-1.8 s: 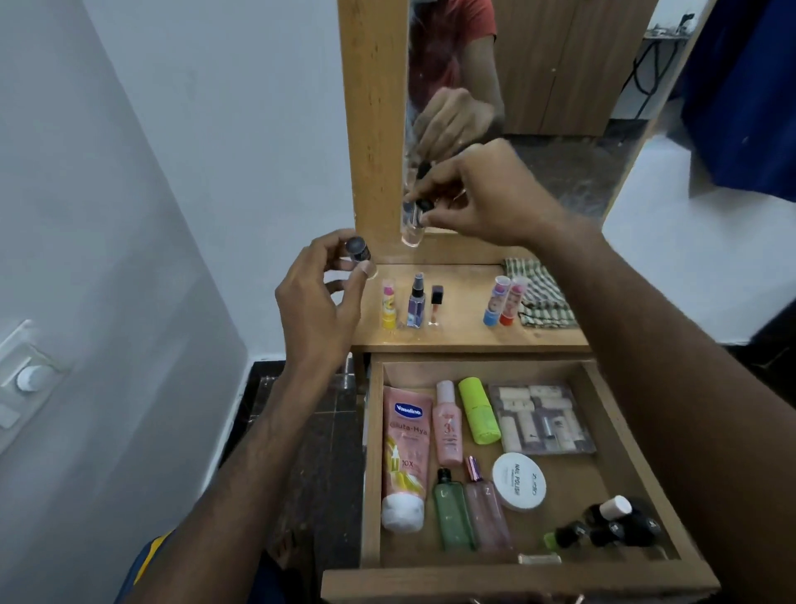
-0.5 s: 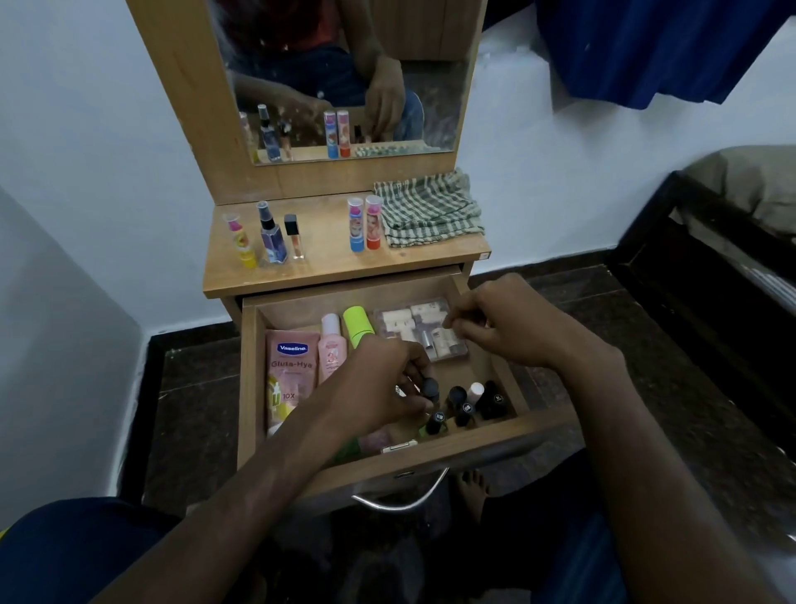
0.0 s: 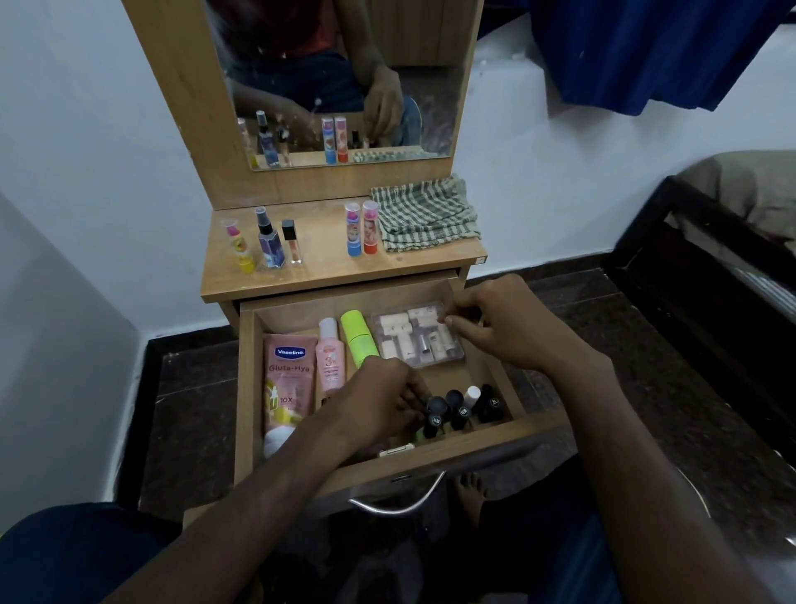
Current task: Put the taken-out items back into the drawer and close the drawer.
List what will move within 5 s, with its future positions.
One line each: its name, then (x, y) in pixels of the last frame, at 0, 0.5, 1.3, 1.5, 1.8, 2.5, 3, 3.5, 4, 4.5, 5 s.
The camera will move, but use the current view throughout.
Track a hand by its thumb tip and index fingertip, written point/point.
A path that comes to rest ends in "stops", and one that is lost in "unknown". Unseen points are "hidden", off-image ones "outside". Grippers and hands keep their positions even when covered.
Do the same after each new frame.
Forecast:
blue lip balm tube: (353, 229) (353, 229) (354, 220) (352, 223) (370, 253) (451, 368) (468, 380) stops
red lip balm tube: (369, 227) (369, 227) (370, 229) (373, 229) (438, 250) (473, 369) (482, 376) stops
small blue spray bottle: (269, 240) (269, 240) (269, 240) (269, 240) (269, 240) (269, 240) (269, 240) (269, 240) (269, 240) (268, 239) (308, 218)
peach lip gloss with black cap: (291, 242) (291, 242) (291, 242) (291, 242) (291, 242) (291, 242) (291, 242) (291, 242) (291, 242) (291, 244) (375, 261)
left hand: (411, 411)/(425, 398) (394, 370)/(400, 357) (354, 211)/(351, 185) (355, 220)/(352, 198) (370, 243)/(364, 221) (441, 376)/(447, 360) (442, 383)/(455, 374) (431, 370)/(449, 367) (265, 232)/(255, 207) (275, 221)/(258, 205) (317, 201)/(303, 190)
right hand: (447, 318)/(442, 317) (432, 315)/(425, 308) (371, 219)/(365, 192) (377, 220)/(372, 195) (445, 234)/(443, 215) (472, 364)/(461, 354) (498, 321)/(468, 319) (489, 324)/(462, 323) (357, 267)/(352, 246) (292, 234)/(285, 212) (383, 245)/(379, 232)

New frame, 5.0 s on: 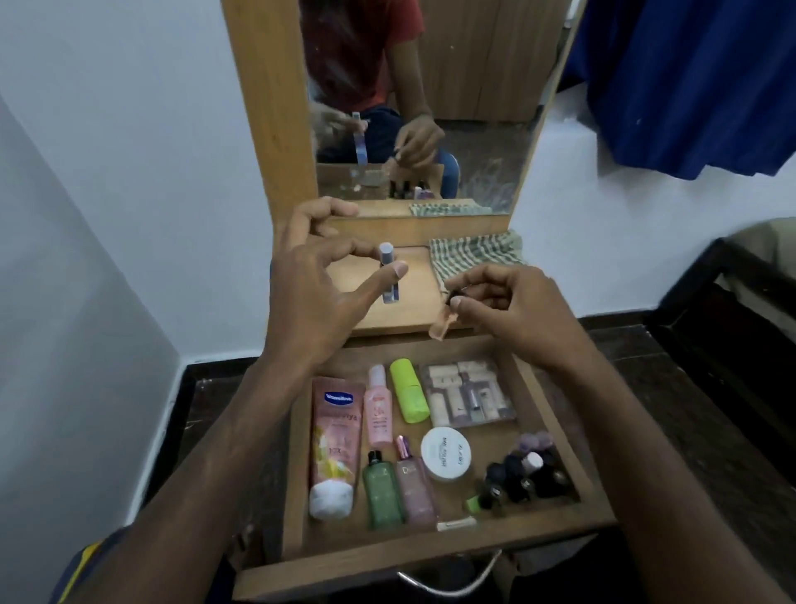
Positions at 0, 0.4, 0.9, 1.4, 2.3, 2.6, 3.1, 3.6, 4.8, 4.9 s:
small blue spray bottle: (388, 274) (499, 405) (524, 413) (529, 430) stops
peach lip gloss with black cap: (444, 318) (523, 402) (534, 415) hidden hidden hidden hidden hidden hidden hidden
yellow lip balm with pink top: (310, 293) (310, 293) (310, 293) (310, 293) (310, 293) (316, 291) (481, 409) (509, 440) (517, 451) (517, 451)
left hand: (401, 260)/(387, 248) (508, 402)/(498, 391) (526, 422)/(512, 412) (500, 430)/(506, 426) (333, 303)/(289, 261) (321, 292)/(312, 282) (487, 424)/(475, 411) (494, 443)/(495, 436) (386, 401)/(392, 385) (377, 413)/(385, 396)
right hand: (456, 303)/(451, 290) (534, 402)/(523, 391) (534, 413)/(525, 403) (547, 390)/(526, 395) (419, 344)/(409, 305) (455, 300)/(455, 262) (461, 306)/(453, 276) (463, 305)/(455, 277) (471, 294)/(475, 264) (473, 284)/(478, 255)

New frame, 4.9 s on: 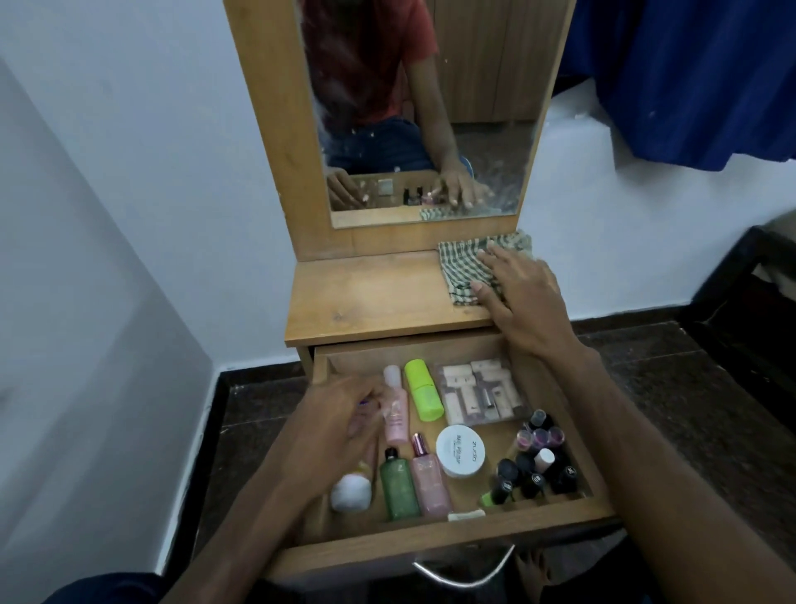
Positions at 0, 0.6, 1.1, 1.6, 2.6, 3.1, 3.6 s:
wooden drawer with metal handle: (448, 455) (448, 455) (448, 455) (448, 455) (432, 407) (428, 389) (421, 360)
left hand: (385, 407)/(393, 391) (384, 445)/(391, 446) (368, 445)/(363, 448) (346, 462)/(339, 445) (354, 432)/(299, 345) (313, 405)/(312, 382) (301, 378)/(314, 345)
right hand: (477, 282)/(482, 253) (440, 278)/(456, 251) (494, 385)/(510, 332) (544, 441)/(553, 401) (555, 381)/(612, 373) (525, 376)/(581, 362) (521, 367)/(543, 319)

